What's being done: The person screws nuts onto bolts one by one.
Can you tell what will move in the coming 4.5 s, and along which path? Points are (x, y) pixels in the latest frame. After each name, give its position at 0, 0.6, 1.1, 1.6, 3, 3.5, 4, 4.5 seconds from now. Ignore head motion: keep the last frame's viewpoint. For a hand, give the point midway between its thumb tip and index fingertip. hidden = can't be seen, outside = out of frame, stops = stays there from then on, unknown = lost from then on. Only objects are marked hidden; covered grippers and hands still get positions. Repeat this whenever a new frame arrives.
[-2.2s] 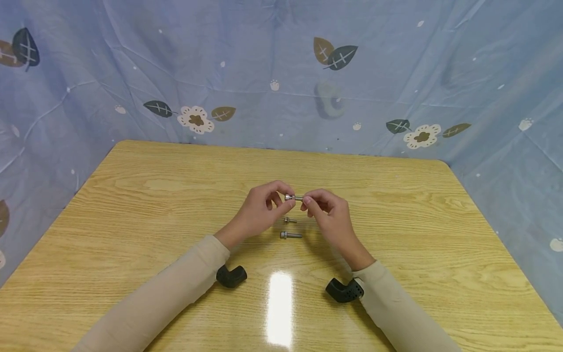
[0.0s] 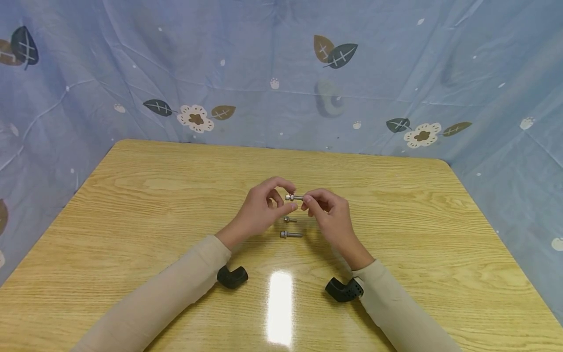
silver hex nut: (291, 198) (291, 195) (290, 197) (291, 197) (290, 193) (287, 201) (286, 204) (284, 207)
left hand: (297, 198) (298, 197) (295, 198) (296, 199) (291, 194) (286, 202) (285, 206) (282, 208)

